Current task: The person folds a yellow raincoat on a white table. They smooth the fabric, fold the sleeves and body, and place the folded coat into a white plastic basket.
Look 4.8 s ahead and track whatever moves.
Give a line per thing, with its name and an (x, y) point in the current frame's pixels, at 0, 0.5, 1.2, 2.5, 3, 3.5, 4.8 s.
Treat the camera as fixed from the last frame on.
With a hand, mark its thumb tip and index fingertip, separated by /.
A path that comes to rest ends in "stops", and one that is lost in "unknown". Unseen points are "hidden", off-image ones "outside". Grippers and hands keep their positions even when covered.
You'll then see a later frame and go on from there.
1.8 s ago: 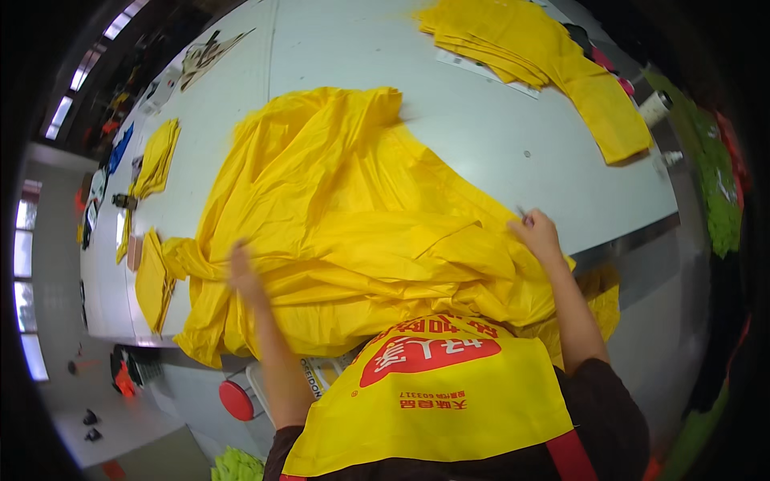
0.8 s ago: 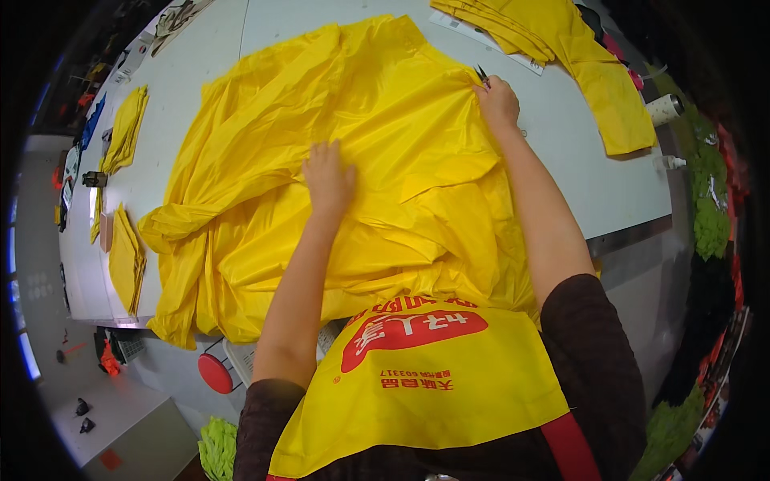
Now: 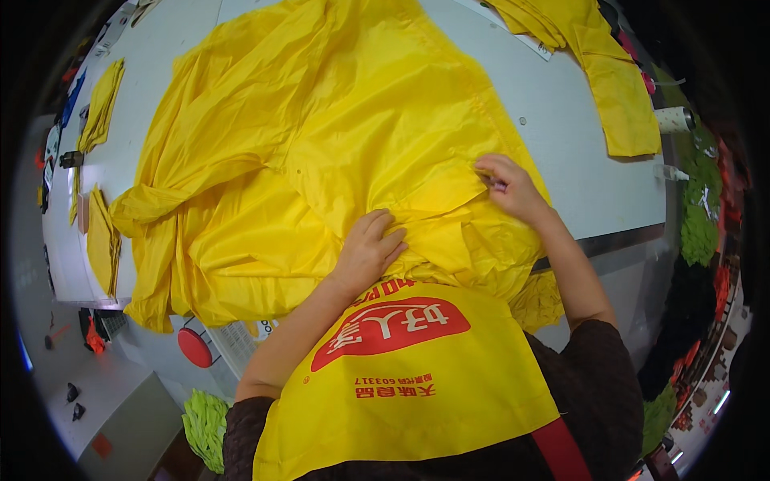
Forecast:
yellow raincoat: (337, 162) (320, 178) (315, 176) (320, 180) (315, 180) (335, 176) (350, 174)
pink-handled thread snips: (491, 182) (485, 183) (468, 120) (411, 185) (392, 204) (396, 205) (505, 154)
left hand: (402, 246)/(402, 231) (395, 271)/(407, 256) (382, 241)/(381, 226) (377, 212)/(371, 213) (376, 213)/(372, 213) (346, 212)/(347, 212) (385, 178)/(379, 181)
right hand: (491, 183)/(483, 173) (482, 184)/(477, 176) (458, 129)/(467, 129) (409, 198)/(404, 184) (407, 210)/(398, 198) (408, 210)/(406, 201) (487, 157)/(494, 145)

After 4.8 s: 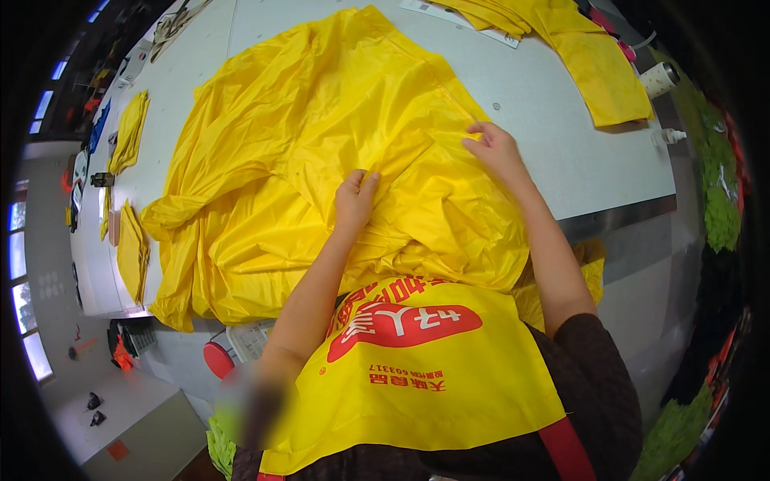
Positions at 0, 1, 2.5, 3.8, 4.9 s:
yellow raincoat: (343, 174) (340, 159) (350, 156) stops
pink-handled thread snips: (484, 139) (451, 132) (451, 137) (458, 149) (450, 153)
left hand: (376, 176)/(372, 181) (442, 148)/(435, 137) (435, 144)/(437, 148) (441, 158)/(443, 159) (439, 171)/(436, 166)
right hand: (465, 144)/(473, 134) (445, 142)/(450, 142) (456, 151)/(465, 146) (467, 160)/(477, 153) (460, 167)/(467, 158)

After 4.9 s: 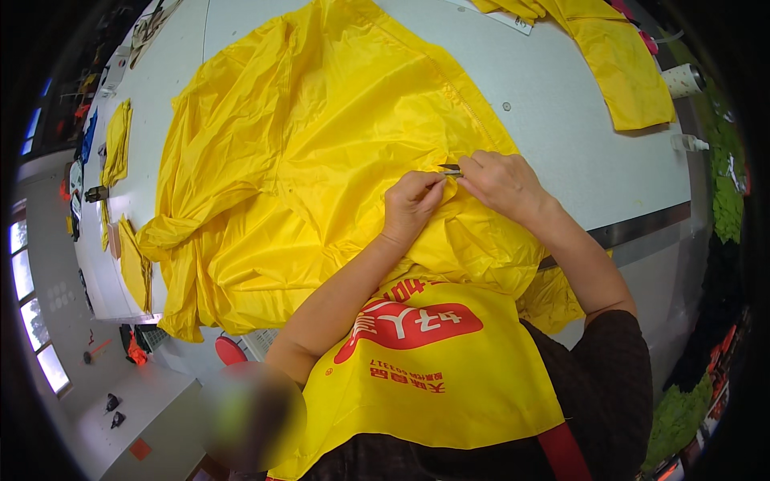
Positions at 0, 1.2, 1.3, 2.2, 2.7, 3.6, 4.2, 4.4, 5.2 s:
yellow raincoat: (339, 171) (263, 191) (226, 222) (238, 434) (248, 471) (245, 154) (249, 183) (227, 231) (253, 175)
pink-handled thread snips: (454, 171) (598, 129) stops
left hand: (441, 184)/(438, 179) (267, 188)/(252, 177) (281, 142)/(243, 118) (197, 474)/(194, 470) (192, 412)/(190, 410) (235, 248)/(210, 238) (210, 274)/(206, 271) (165, 285)/(162, 279) (292, 280)/(279, 260)
right hand: (465, 182)/(473, 172) (387, 274)/(365, 264) (359, 328)/(342, 323) (257, 351)/(264, 320) outside (326, 145)/(348, 104) (467, 221)/(477, 212) (520, 191)/(520, 202) (349, 208)/(338, 188)

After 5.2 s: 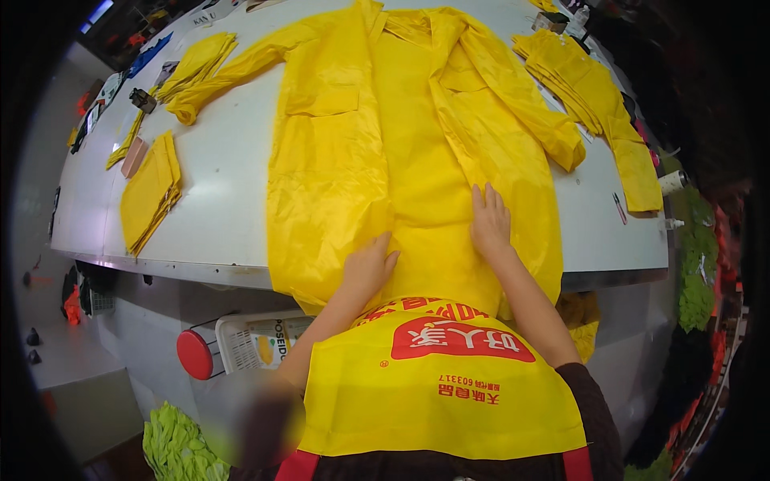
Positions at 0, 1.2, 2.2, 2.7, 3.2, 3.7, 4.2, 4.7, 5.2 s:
yellow raincoat: (411, 150) (427, 145) (412, 143) (404, 147) (396, 144) (396, 138) (409, 147) (411, 146) (417, 148)
left hand: (399, 260)/(387, 238) (429, 132)/(431, 125) (436, 166)/(437, 173) (444, 167)/(445, 173) (454, 171)/(448, 177) (329, 159)/(336, 162) (396, 185)/(394, 189) (408, 222)/(406, 213) (423, 178)/(427, 186)
right hand: (479, 210)/(479, 191) (470, 232)/(483, 239) (452, 181)/(457, 165) (452, 188)/(455, 185) (458, 169)/(457, 166) (461, 160)/(452, 163) (415, 168)/(410, 169) (419, 162)/(419, 158) (444, 179)/(440, 173)

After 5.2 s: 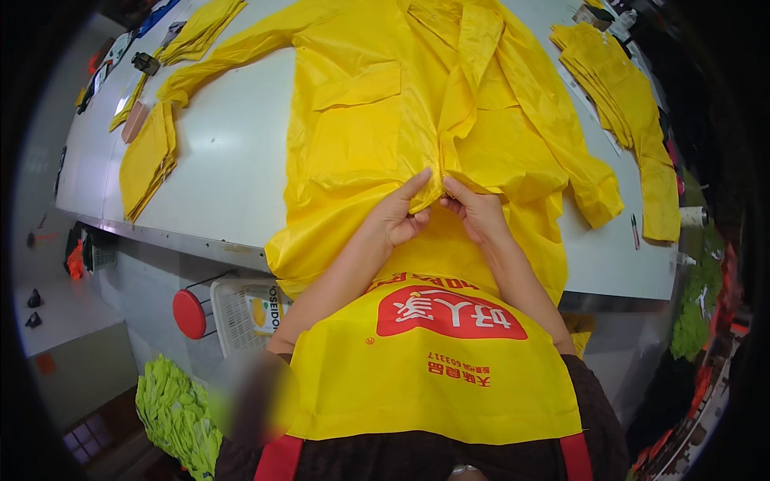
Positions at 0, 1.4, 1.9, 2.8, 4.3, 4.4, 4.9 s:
yellow raincoat: (423, 138) (434, 151) (436, 151) (428, 145) (429, 151) (429, 151) (432, 141)
left hand: (426, 173)/(430, 181) (445, 207)/(454, 208) (435, 210)/(443, 210) (426, 199)/(427, 199) (436, 199)/(438, 202) (438, 202)/(440, 206) (397, 222)/(387, 214)
right hand: (449, 179)/(447, 170) (465, 206)/(464, 199) (450, 227)/(456, 214) (443, 206)/(443, 201) (458, 208)/(458, 201) (457, 207)/(456, 202) (563, 182)/(577, 158)

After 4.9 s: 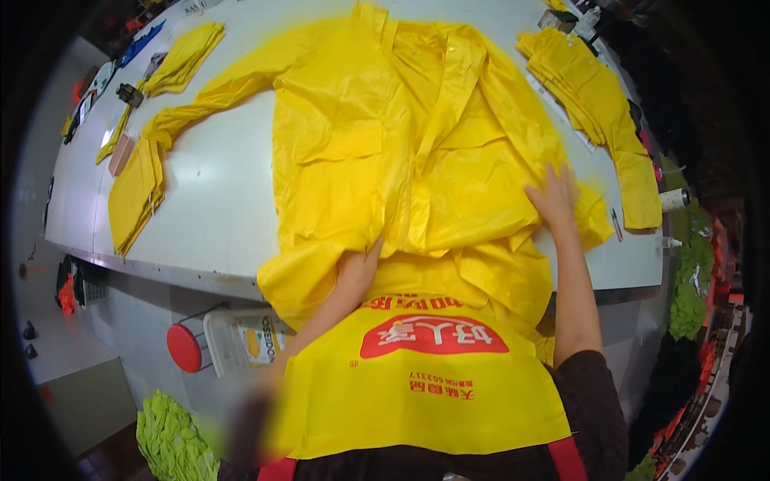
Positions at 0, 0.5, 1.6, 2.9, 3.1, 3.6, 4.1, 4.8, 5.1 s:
yellow raincoat: (409, 162) (384, 156) (384, 157) (345, 183) (337, 187) (370, 183) (393, 174) stops
left hand: (382, 243)/(371, 237) (278, 171)/(274, 169) (212, 178)/(214, 174) (260, 215)/(253, 210) (261, 215)/(258, 205) (254, 206)/(250, 209) (240, 201)/(236, 203) (463, 159)/(458, 154) (460, 159)/(457, 158)
right hand: (539, 187)/(551, 162) (574, 300)/(565, 282) (510, 128)/(507, 127) (421, 220)/(411, 212) (372, 193)/(375, 187) (349, 189)/(356, 186) (542, 153)/(549, 157) (534, 156)/(532, 155) (527, 152)/(529, 150)

